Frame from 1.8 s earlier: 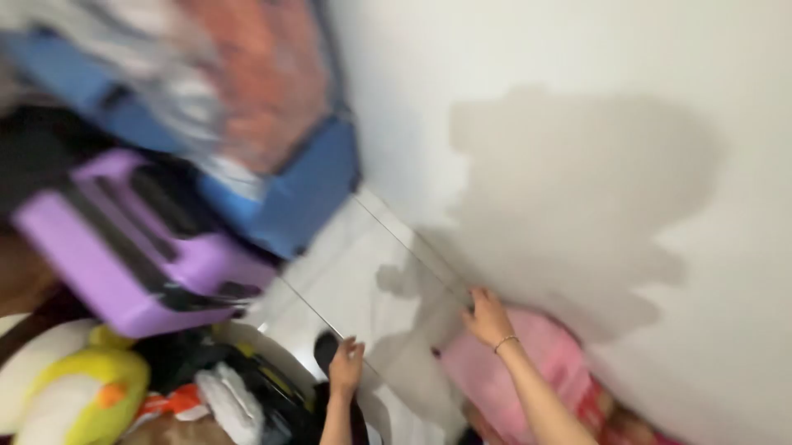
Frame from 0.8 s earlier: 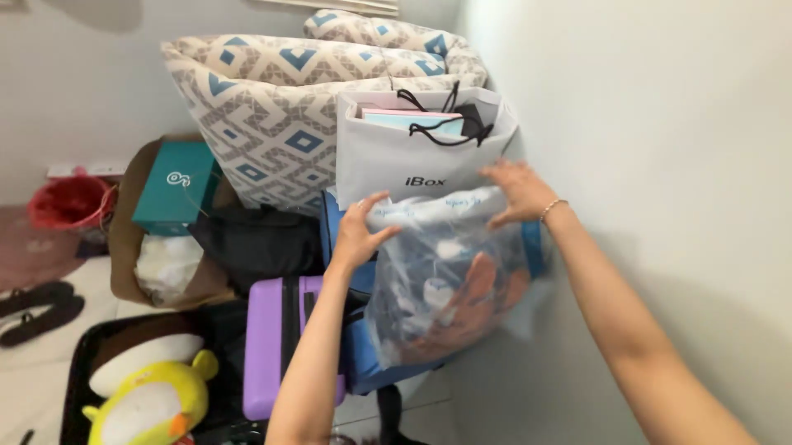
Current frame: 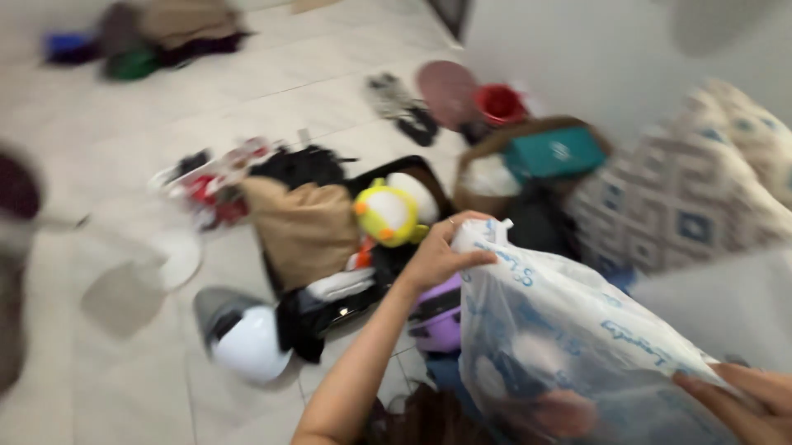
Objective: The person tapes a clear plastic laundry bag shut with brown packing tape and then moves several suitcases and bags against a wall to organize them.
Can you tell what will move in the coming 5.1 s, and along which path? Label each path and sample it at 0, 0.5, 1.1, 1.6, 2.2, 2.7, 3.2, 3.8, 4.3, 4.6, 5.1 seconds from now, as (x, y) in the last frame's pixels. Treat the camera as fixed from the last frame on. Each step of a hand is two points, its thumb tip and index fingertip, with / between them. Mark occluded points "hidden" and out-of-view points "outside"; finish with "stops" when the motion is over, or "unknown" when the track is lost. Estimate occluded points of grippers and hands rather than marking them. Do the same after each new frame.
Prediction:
clear plastic laundry bag of clothes: (575, 358) (345, 283) (13, 435) outside outside (151, 234) (176, 164) (163, 153) (178, 176) (156, 167) (169, 177)
left hand: (494, 262)/(496, 227) (155, 333)/(162, 313) outside outside outside outside (11, 66)/(21, 67) (10, 131)/(12, 74) (8, 114)/(27, 112) outside (12, 93)/(15, 113)
right hand: (675, 384)/(679, 371) (324, 262)/(329, 256) outside outside (62, 223)/(60, 201) (199, 206)/(202, 194) (216, 144)/(221, 142) (149, 157)/(143, 138) (204, 168)/(210, 164) (190, 137)/(194, 134) (210, 126)/(219, 130)

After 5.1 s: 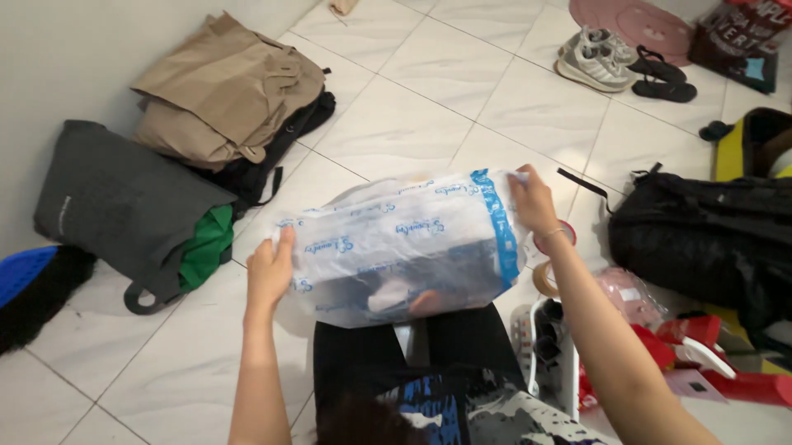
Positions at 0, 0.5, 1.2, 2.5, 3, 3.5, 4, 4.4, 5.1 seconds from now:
clear plastic laundry bag of clothes: (402, 251) (401, 245) (389, 235) (398, 221) (434, 203) (442, 192) (369, 216) stops
brown packing tape roll: (547, 279) (547, 279) (547, 279) (547, 279) (565, 242) (560, 212) (450, 200) (402, 193) (397, 192)
left hand: (287, 231)/(285, 252) (275, 241)/(275, 238) (361, 284)/(348, 224) (274, 205)/(268, 208) (429, 204)/(446, 172) (422, 188)/(425, 163) (425, 211)/(428, 163) (390, 185)/(381, 154) (384, 179)/(384, 154)
right hand: (512, 178)/(515, 178) (511, 195)/(512, 187) (466, 246)/(456, 224) (481, 164)/(475, 179) (519, 219)/(521, 224) (566, 233)/(575, 225) (493, 212)/(485, 194) (458, 221)/(444, 206) (435, 205)/(419, 200)

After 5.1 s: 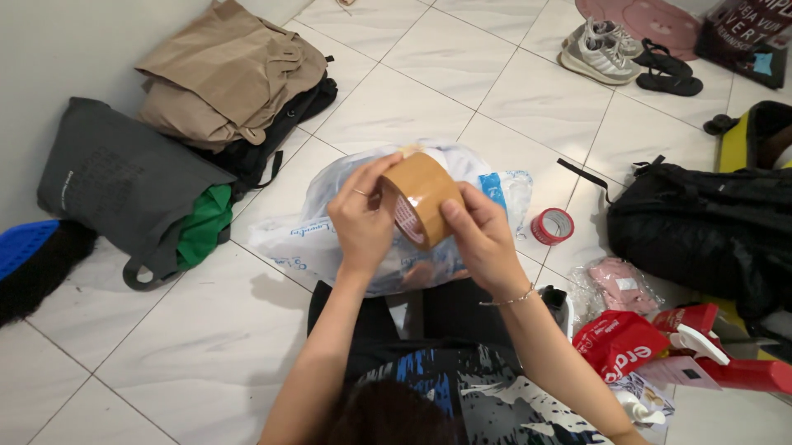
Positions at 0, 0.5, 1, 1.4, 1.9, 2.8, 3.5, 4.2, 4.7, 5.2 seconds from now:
brown packing tape roll: (421, 200) (403, 201) (414, 215) (403, 208) (414, 204) (395, 201) (408, 211) (413, 220) (394, 207) (394, 208)
left hand: (395, 177)/(397, 152) (387, 195)/(373, 156) (396, 199)/(409, 172) (379, 191)/(384, 162) (403, 206)/(412, 189) (379, 185)/(370, 168) (384, 192)/(387, 168) (406, 211)/(421, 187) (376, 185)/(371, 171) (374, 187)/(372, 178)
right hand: (449, 204)/(432, 198) (427, 222)/(417, 197) (428, 209)/(413, 197) (425, 220)/(414, 201) (437, 218)/(425, 199) (423, 235)/(416, 200) (434, 219)/(421, 205) (436, 204)/(425, 208) (418, 238)/(412, 212) (421, 235)/(411, 201)

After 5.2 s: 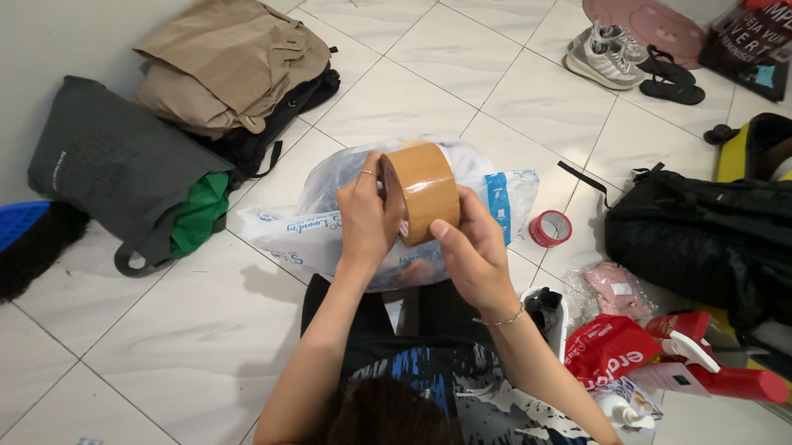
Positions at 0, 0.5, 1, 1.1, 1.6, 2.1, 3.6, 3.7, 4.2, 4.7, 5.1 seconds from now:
brown packing tape roll: (420, 193) (425, 191) (430, 193) (430, 193) (431, 192) (431, 192) (437, 232) (451, 247) (476, 296) (515, 249) (521, 283)
left hand: (392, 167)/(390, 157) (402, 165)/(396, 160) (406, 169)/(398, 162) (406, 169)/(398, 161) (407, 168)/(399, 161) (406, 164)/(398, 159) (392, 141)/(389, 138) (362, 128)/(363, 129) (186, 201)/(186, 195) (251, 214)/(256, 211) (247, 209)/(246, 205)
right hand: (440, 224)/(432, 186) (454, 204)/(438, 179) (466, 209)/(446, 178) (465, 209)/(445, 178) (469, 204)/(446, 179) (456, 219)/(448, 185) (424, 245)/(438, 239) (435, 237)/(457, 246) (480, 305)/(494, 296) (498, 266)/(510, 233) (515, 292)/(533, 277)

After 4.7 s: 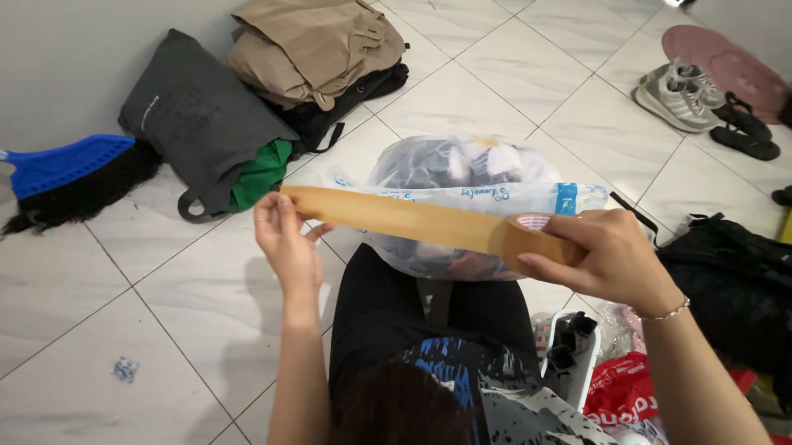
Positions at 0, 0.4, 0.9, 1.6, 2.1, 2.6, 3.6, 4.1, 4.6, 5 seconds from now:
clear plastic laundry bag of clothes: (460, 206) (460, 206) (460, 206) (460, 206) (460, 206) (411, 225) (423, 220) (396, 181) (397, 228) (390, 187)
brown packing tape roll: (542, 245) (548, 277) (555, 299) (593, 215) (616, 180) (708, 173) (679, 184) (680, 189) (530, 108) (448, 106)
left hand: (282, 198)/(286, 196) (281, 191)/(279, 188) (272, 184)/(264, 183) (480, 57)/(484, 49) (461, 263)/(474, 252) (399, 245)/(391, 208) (420, 233)/(410, 221) (375, 119)/(364, 119) (392, 183)/(381, 199) (397, 169)/(378, 177)
right hand: (526, 260)/(537, 229) (541, 286)/(558, 273) (564, 308)/(586, 307) (561, 207)/(543, 185) (633, 152)/(622, 122) (725, 163)/(726, 127) (719, 165)/(697, 138) (707, 173)/(690, 142) (663, 118)/(589, 58) (509, 88)/(476, 67)

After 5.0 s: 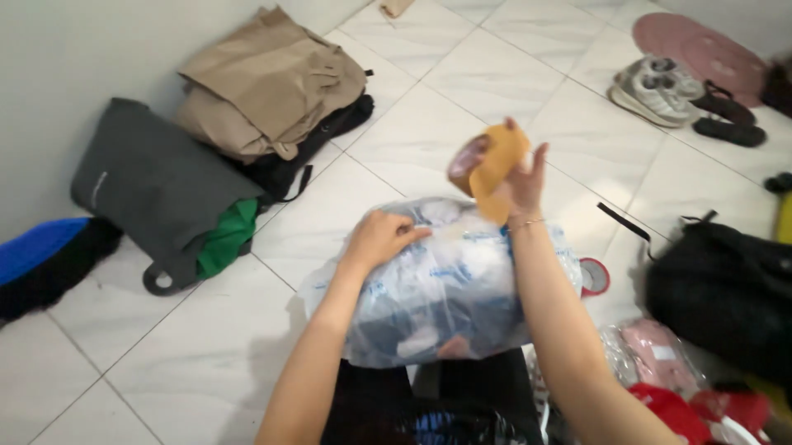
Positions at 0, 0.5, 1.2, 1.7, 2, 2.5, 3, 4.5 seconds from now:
clear plastic laundry bag of clothes: (433, 284) (473, 244) (473, 244) (473, 244) (473, 244) (473, 244) (473, 244) (488, 280)
brown packing tape roll: (480, 162) (519, 146) (532, 130) (511, 136) (539, 150) (590, 186) (581, 226) (516, 222)
left hand: (428, 233)/(407, 239) (498, 173)/(478, 129) (451, 158)/(456, 126) (348, 101)/(345, 104) (255, 152)/(261, 161) (345, 250)/(351, 250) (355, 243)/(358, 242) (392, 263)/(393, 267)
right hand: (550, 144)/(509, 120) (602, 131)/(563, 103) (569, 121)/(526, 108) (512, 153)/(527, 130) (534, 167)/(547, 137) (581, 186)/(570, 171) (549, 218)/(561, 205) (489, 224)/(505, 210)

